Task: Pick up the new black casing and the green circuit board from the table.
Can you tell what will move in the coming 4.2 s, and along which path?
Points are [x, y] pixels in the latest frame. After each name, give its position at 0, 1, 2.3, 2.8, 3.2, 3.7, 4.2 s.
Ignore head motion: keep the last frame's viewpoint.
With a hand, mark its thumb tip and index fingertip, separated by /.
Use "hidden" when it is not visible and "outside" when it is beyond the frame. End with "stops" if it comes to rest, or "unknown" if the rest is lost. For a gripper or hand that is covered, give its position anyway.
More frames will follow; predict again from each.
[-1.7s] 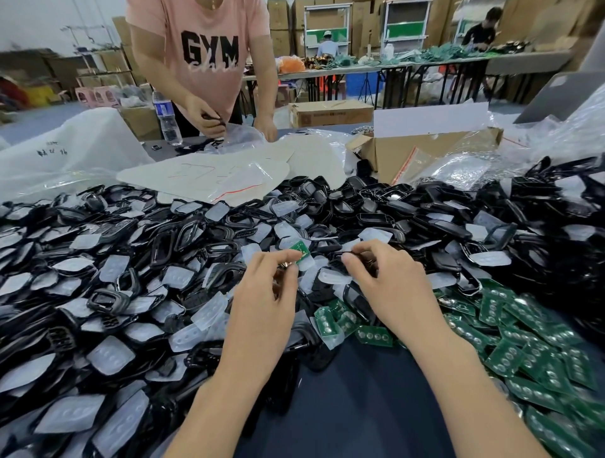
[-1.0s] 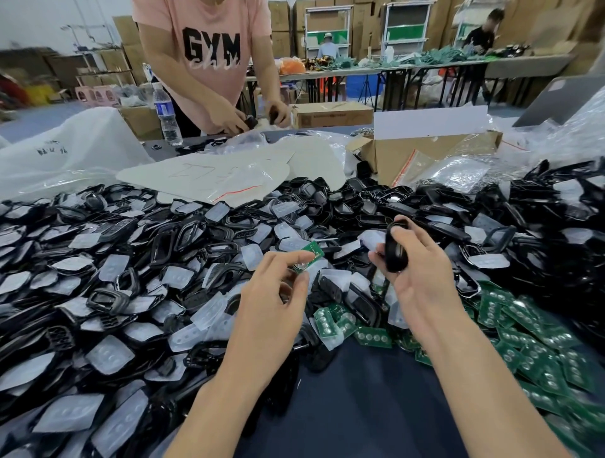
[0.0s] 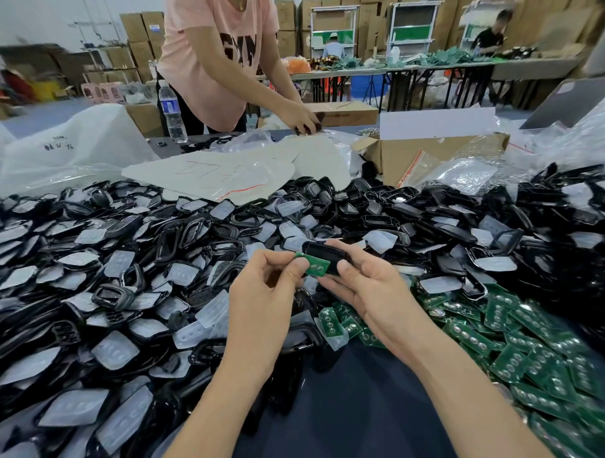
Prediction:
green circuit board: [314, 264] [307, 263] [313, 268] [329, 252] [332, 254] [336, 250] [337, 249]
black back casing: [326, 255] [311, 261] [319, 271] [329, 259] [332, 260] [336, 258] [337, 257]
black front casing frame: hidden hidden hidden hidden hidden [234, 302] [253, 306]
left hand: [301, 259]/[296, 260] [295, 254]/[288, 257] [302, 268]/[303, 255] [215, 286]/[222, 281] [253, 307]/[245, 286] [240, 310]/[235, 300] [260, 311]/[267, 307]
right hand: [336, 264]/[323, 242] [315, 274]/[303, 250] [308, 275]/[309, 263] [323, 255]/[327, 250] [327, 255]/[331, 248] [332, 251]/[336, 245] [334, 250]/[337, 244]

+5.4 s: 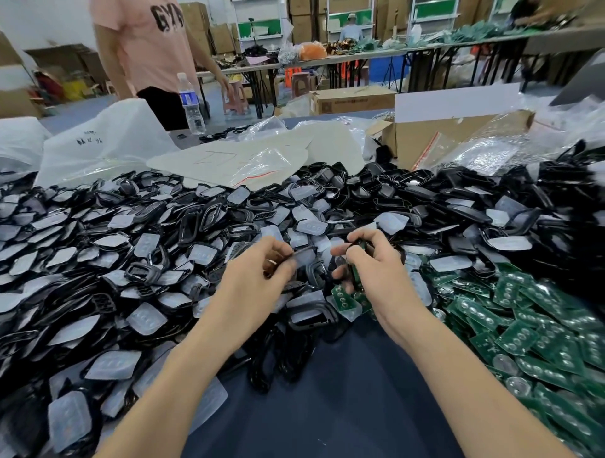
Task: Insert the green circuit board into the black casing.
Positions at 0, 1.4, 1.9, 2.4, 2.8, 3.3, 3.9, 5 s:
green circuit board: [357, 268] hidden hidden [374, 251] [374, 252] [374, 253] hidden [366, 255]
black back casing: [357, 265] [356, 279] [358, 282] hidden hidden hidden [370, 278] hidden
black front casing frame: [287, 260] [328, 245] [330, 246] [323, 243] [323, 245] [319, 247] [332, 264] [322, 248]
translucent button cover: [302, 256] [328, 244] [332, 244] [334, 242] [334, 245] [336, 247] [337, 240] [323, 246]
left hand: [296, 258]/[292, 258] [325, 245]/[331, 234] [321, 250]/[332, 230] [316, 258]/[336, 251] [313, 260]/[331, 254] [306, 257]/[321, 248] [317, 264]/[338, 251] [306, 239]/[319, 236]
right hand: [346, 253]/[345, 240] [332, 237]/[326, 229] [330, 240]/[328, 235] [344, 238]/[340, 236] [343, 239]/[341, 239] [344, 240]/[342, 239] [344, 238]/[341, 239] [331, 244]/[329, 235]

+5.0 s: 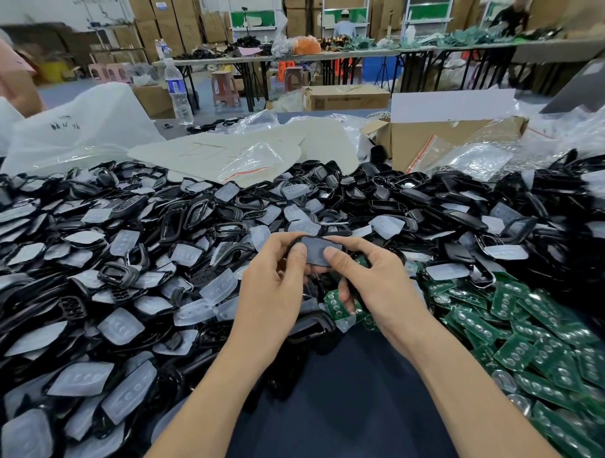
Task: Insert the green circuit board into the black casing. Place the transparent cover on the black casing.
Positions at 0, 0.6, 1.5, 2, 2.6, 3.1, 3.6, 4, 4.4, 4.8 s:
green circuit board: [362, 262] [366, 259] [363, 264] [364, 275] [359, 267] [344, 251] [356, 245] [357, 242] [353, 247] [340, 247]
black back casing: hidden hidden hidden [365, 280] [358, 271] [345, 257] [356, 248] [359, 244] [353, 249] [339, 248]
black front casing frame: [316, 253] [315, 247] [314, 259] [319, 248] [290, 247] [288, 247] [291, 248] [290, 244] [287, 240] [298, 236]
translucent button cover: [317, 251] [316, 245] [316, 256] [321, 246] [291, 243] [289, 244] [292, 243] [292, 240] [290, 239] [299, 237]
left hand: [299, 243]/[313, 241] [306, 245]/[309, 244] [322, 259]/[316, 256] [312, 255]/[316, 249] [290, 238]/[289, 229] [289, 237]/[287, 229] [292, 237]/[291, 228] [297, 237]/[298, 231] [298, 239]/[304, 234] [302, 243]/[314, 250]
right hand: [326, 249]/[324, 239] [333, 243]/[332, 231] [330, 248]/[322, 242] [346, 249]/[343, 224] [354, 231]/[336, 224] [337, 250]/[329, 229] [335, 246]/[334, 234] [342, 243]/[336, 231] [336, 246]/[333, 241] [330, 251]/[325, 243]

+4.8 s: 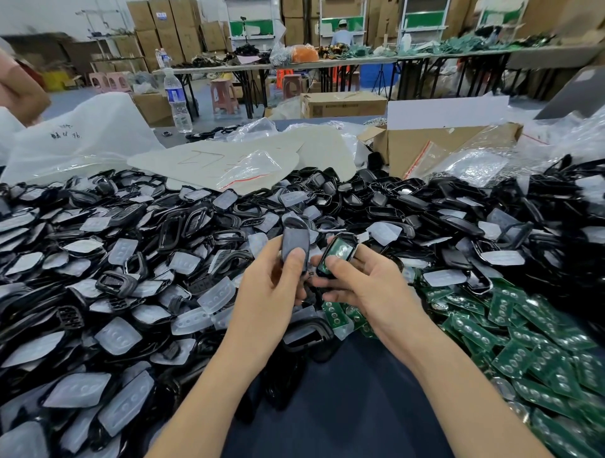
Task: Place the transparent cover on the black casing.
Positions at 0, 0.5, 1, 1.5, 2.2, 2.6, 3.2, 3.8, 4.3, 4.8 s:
green circuit board: [337, 254] [331, 263] [332, 263] [330, 264] [324, 278] hidden hidden hidden hidden hidden
black front casing frame: [295, 245] [307, 252] [308, 253] [308, 255] [319, 255] [328, 252] [335, 246] [332, 248] stops
translucent button cover: [296, 246] [307, 254] [307, 255] [307, 256] hidden hidden hidden hidden hidden hidden
left hand: [299, 251]/[311, 259] [312, 263]/[304, 240] [316, 266]/[310, 240] [312, 268]/[308, 238] [320, 267]/[320, 232] [322, 279]/[329, 228] [307, 253]/[315, 258] [308, 254]/[315, 258] [303, 252]/[316, 256] [306, 254]/[311, 261]
right hand: [327, 258]/[322, 251] [317, 268]/[311, 259] [318, 269]/[314, 252] [317, 270]/[313, 250] [323, 255]/[312, 254] [326, 252]/[315, 251] [342, 245]/[326, 238] [334, 245]/[325, 224] [333, 256]/[326, 227] [331, 248]/[323, 231]

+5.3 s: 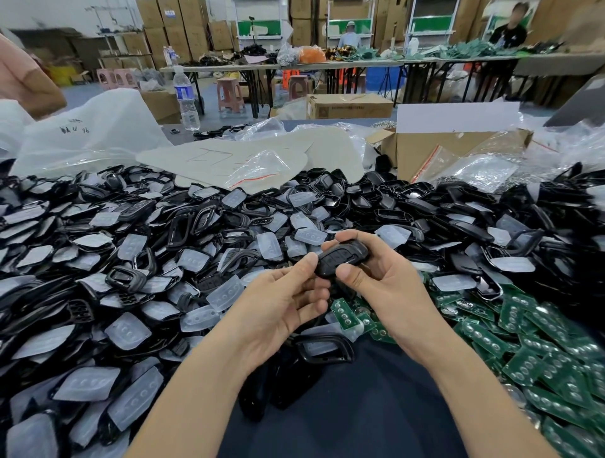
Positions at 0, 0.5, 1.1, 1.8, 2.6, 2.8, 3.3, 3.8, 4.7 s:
black back casing: [342, 260] [347, 255] [344, 257] [342, 259] [332, 255] [329, 260] [328, 255] [327, 257] [321, 271]
black front casing frame: [340, 255] [346, 249] [344, 251] [341, 253] [331, 250] [328, 255] [327, 251] [326, 253] [317, 268]
left hand: [320, 257]/[336, 271] [320, 250]/[325, 260] [322, 255]/[327, 254] [328, 261]/[332, 251] [327, 261]/[325, 244] [328, 264]/[323, 243] [319, 260]/[328, 242] [324, 259]/[337, 239] [315, 252]/[322, 258]
right hand: [336, 265]/[333, 235] [341, 264]/[339, 238] [340, 253]/[336, 241] [337, 260]/[340, 249] [353, 244]/[334, 236] [343, 248]/[328, 236] [350, 251]/[345, 249] [340, 254]/[342, 258] [330, 261]/[323, 241]

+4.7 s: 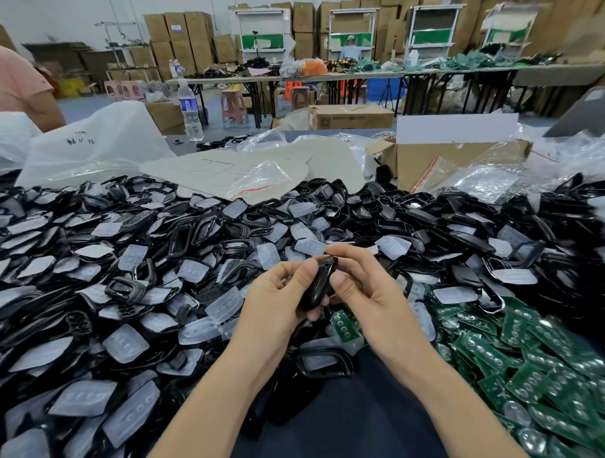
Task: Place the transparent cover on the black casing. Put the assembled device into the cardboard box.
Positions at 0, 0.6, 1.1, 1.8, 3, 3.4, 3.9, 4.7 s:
black back casing: [320, 283] [332, 265] [331, 270] [334, 263] [322, 272] [323, 274] [319, 269] [310, 275]
black front casing frame: [317, 280] [331, 260] [331, 266] [333, 258] [321, 268] [323, 271] [318, 265] [309, 271]
left hand: [314, 264]/[321, 269] [327, 263]/[331, 255] [310, 270]/[321, 258] [321, 268]/[323, 253] [310, 276]/[323, 263] [304, 283]/[322, 268] [321, 275]/[325, 259] [308, 281]/[321, 263]
right hand: [329, 274]/[322, 253] [348, 264]/[349, 255] [331, 272]/[330, 258] [342, 264]/[337, 253] [331, 277]/[333, 271] [336, 277]/[336, 273] [336, 269]/[337, 264] [331, 274]/[333, 269]

